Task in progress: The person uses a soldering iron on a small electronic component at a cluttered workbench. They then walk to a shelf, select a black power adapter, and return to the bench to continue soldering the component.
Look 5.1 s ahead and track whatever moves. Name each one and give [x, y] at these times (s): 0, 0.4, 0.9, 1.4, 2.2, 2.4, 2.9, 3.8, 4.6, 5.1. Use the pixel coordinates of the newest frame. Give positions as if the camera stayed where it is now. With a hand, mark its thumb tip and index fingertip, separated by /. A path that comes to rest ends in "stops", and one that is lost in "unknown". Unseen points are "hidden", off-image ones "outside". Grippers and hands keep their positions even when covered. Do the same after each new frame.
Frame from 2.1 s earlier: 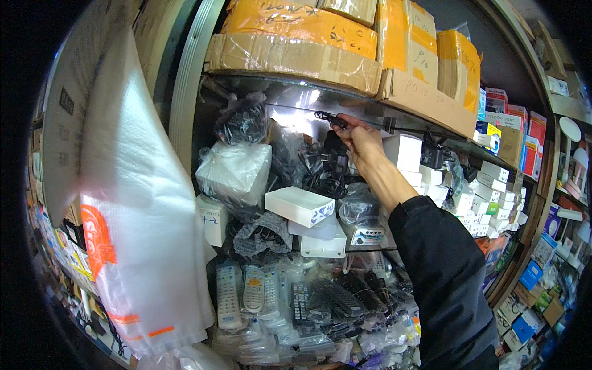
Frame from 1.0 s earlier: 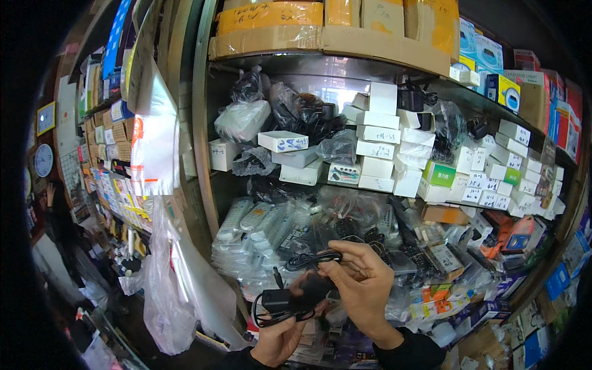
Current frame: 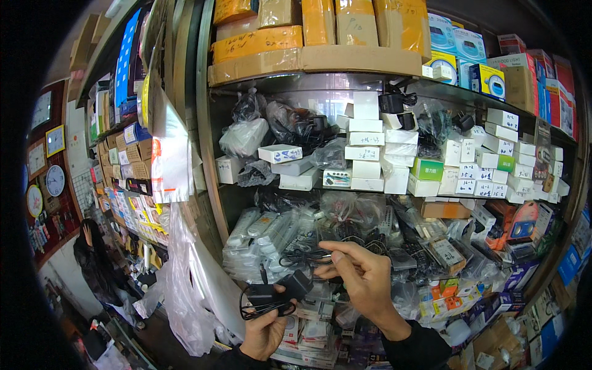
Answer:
slim black power adapter with bundled cord: [296, 283] [289, 286] [286, 290] [294, 287] [288, 292] [282, 293] [277, 294] stops
boxy black power adapter with looped cord: [262, 296] [270, 311] [258, 306] [250, 290] [234, 285] [229, 285] [222, 285] [217, 286] [219, 283] [222, 283]
left hand: [273, 310]/[269, 288] [287, 318]/[281, 296] [278, 313]/[278, 295] [264, 307]/[268, 284] [244, 304]/[254, 277] [240, 302]/[249, 275] [233, 304]/[243, 276] [229, 309]/[236, 279] [228, 298]/[241, 274] [229, 296]/[242, 274]
right hand: [333, 253]/[322, 243] [337, 263]/[323, 252] [297, 306]/[298, 288] [294, 302]/[301, 269] [298, 279]/[273, 262] [295, 279]/[269, 262] [290, 281]/[263, 262] [287, 284]/[258, 263] [287, 280]/[261, 262] [286, 279]/[262, 261]

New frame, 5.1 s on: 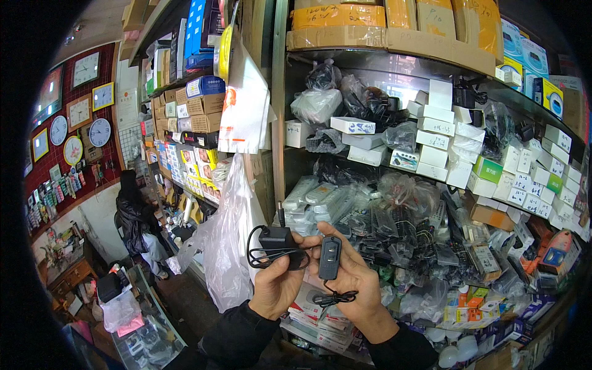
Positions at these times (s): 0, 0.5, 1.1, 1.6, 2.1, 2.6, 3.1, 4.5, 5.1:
slim black power adapter with bundled cord: [329, 259] [330, 259] [333, 259] [338, 260] [340, 261] [345, 262] [356, 281] [404, 101] [403, 96]
boxy black power adapter with looped cord: [277, 241] [278, 241] [282, 241] [285, 242] [287, 243] [295, 243] [315, 238] [332, 276] hidden
left hand: [282, 255]/[299, 236] [284, 256]/[300, 236] [288, 256]/[303, 235] [292, 258]/[306, 237] [294, 263]/[308, 238] [301, 262]/[315, 239] [323, 246]/[329, 236] [331, 280]/[344, 275] [306, 296]/[323, 287]
right hand: [344, 248]/[321, 227] [349, 249]/[323, 226] [351, 249]/[326, 227] [354, 250]/[329, 227] [355, 249]/[333, 225] [363, 249]/[337, 227] [361, 252]/[346, 257] [406, 118]/[416, 106] [414, 98]/[417, 91]

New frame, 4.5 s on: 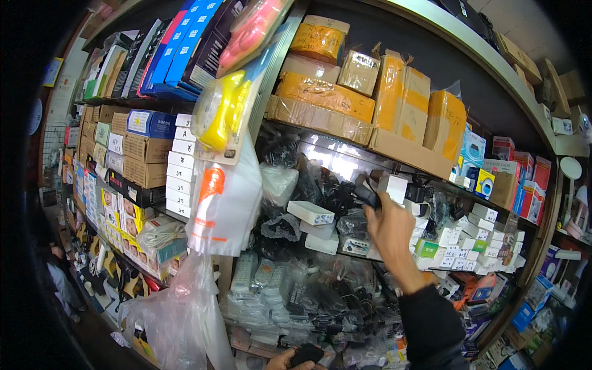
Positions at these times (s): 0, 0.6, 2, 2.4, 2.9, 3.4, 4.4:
slim black power adapter with bundled cord: [367, 195] [346, 175] hidden hidden hidden hidden hidden
boxy black power adapter with looped cord: [306, 355] hidden [327, 327] [357, 199] [335, 171] hidden hidden
left hand: [310, 360]/[314, 352] outside/[288, 363] [319, 353]/[311, 334] [310, 355]/[318, 348] [291, 355]/[298, 354] [296, 361]/[302, 361] outside
right hand: [366, 211]/[378, 201] [356, 179]/[359, 172] [330, 339]/[338, 321] [364, 214]/[368, 198] [338, 174]/[340, 167] [355, 212]/[344, 210] [275, 368]/[278, 368]

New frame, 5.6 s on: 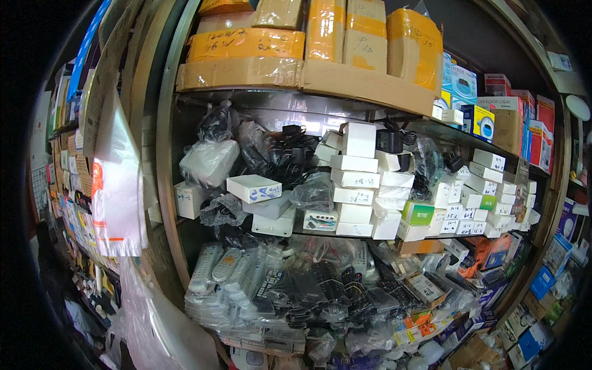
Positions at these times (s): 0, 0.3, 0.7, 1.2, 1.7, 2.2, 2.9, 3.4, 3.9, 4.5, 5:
small white cardboard box with blue handwriting: [253, 188] [253, 188] [253, 188] [253, 188] [253, 188] [261, 189] [274, 345] [281, 364] [280, 357] [290, 353] outside
left hand: outside outside outside outside [271, 369]/outside [271, 364]/outside [270, 361]/[267, 340] outside/[271, 342] [272, 358]/[266, 336] [279, 367]/[267, 338] outside/[282, 349]
right hand: outside outside outside outside [264, 224]/[266, 191] [276, 211]/[275, 191] outside/[281, 363] [302, 364]/[298, 349] [296, 364]/[303, 351] [305, 361]/[304, 349] outside/[293, 356]

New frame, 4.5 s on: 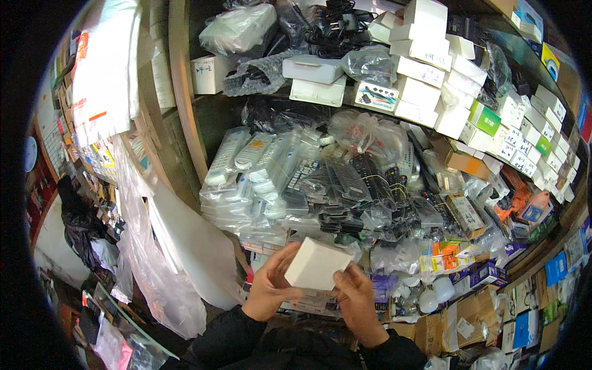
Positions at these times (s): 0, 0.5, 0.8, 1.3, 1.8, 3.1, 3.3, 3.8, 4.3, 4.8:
small white cardboard box with blue handwriting: [317, 265] [310, 287] [313, 274] [310, 277] [317, 280] [309, 272] [311, 274] [310, 277] [315, 290] [331, 303]
left hand: [302, 282]/[294, 243] [314, 293]/[309, 259] [320, 295]/[305, 252] [310, 295]/[309, 254] [306, 301]/[310, 256] [311, 292]/[303, 247] [311, 295]/[305, 249] [310, 301]/[304, 255] [313, 314]/[314, 267] [349, 317]/[348, 277]
right hand: [333, 277]/[332, 260] [317, 292]/[320, 269] [317, 275]/[326, 260] [318, 282]/[320, 264] [333, 281]/[330, 266] [311, 303]/[309, 269] [313, 304]/[310, 264] [312, 309]/[316, 256] [317, 316]/[327, 265] [329, 296]/[313, 285]

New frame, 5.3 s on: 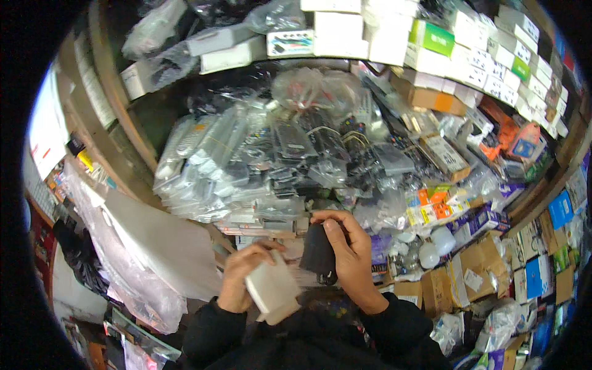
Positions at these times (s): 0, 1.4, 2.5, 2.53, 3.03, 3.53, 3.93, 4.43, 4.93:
small white cardboard box with blue handwriting: [273, 288] [257, 287] [257, 287] [257, 287] [257, 287] [257, 282] [265, 279] [269, 280] [282, 294]
black power adapter with green-marked label: [319, 250] [239, 246] [237, 241] [237, 241] [239, 240] [238, 237] [244, 235] [245, 237] [284, 254]
left hand: [259, 257]/[270, 262] [217, 245]/[262, 255] [211, 237]/[261, 246] [211, 237]/[261, 246] [213, 229]/[256, 252] [214, 235]/[259, 239] [224, 227]/[261, 231] [227, 230]/[262, 227] [265, 255]/[284, 257]
right hand: [324, 225]/[314, 218] [278, 287]/[269, 264] [276, 266]/[272, 252] [277, 266]/[271, 252] [277, 262]/[274, 249] [285, 243]/[278, 233] [277, 243]/[278, 232] [273, 250]/[276, 240] [292, 248]/[292, 242]

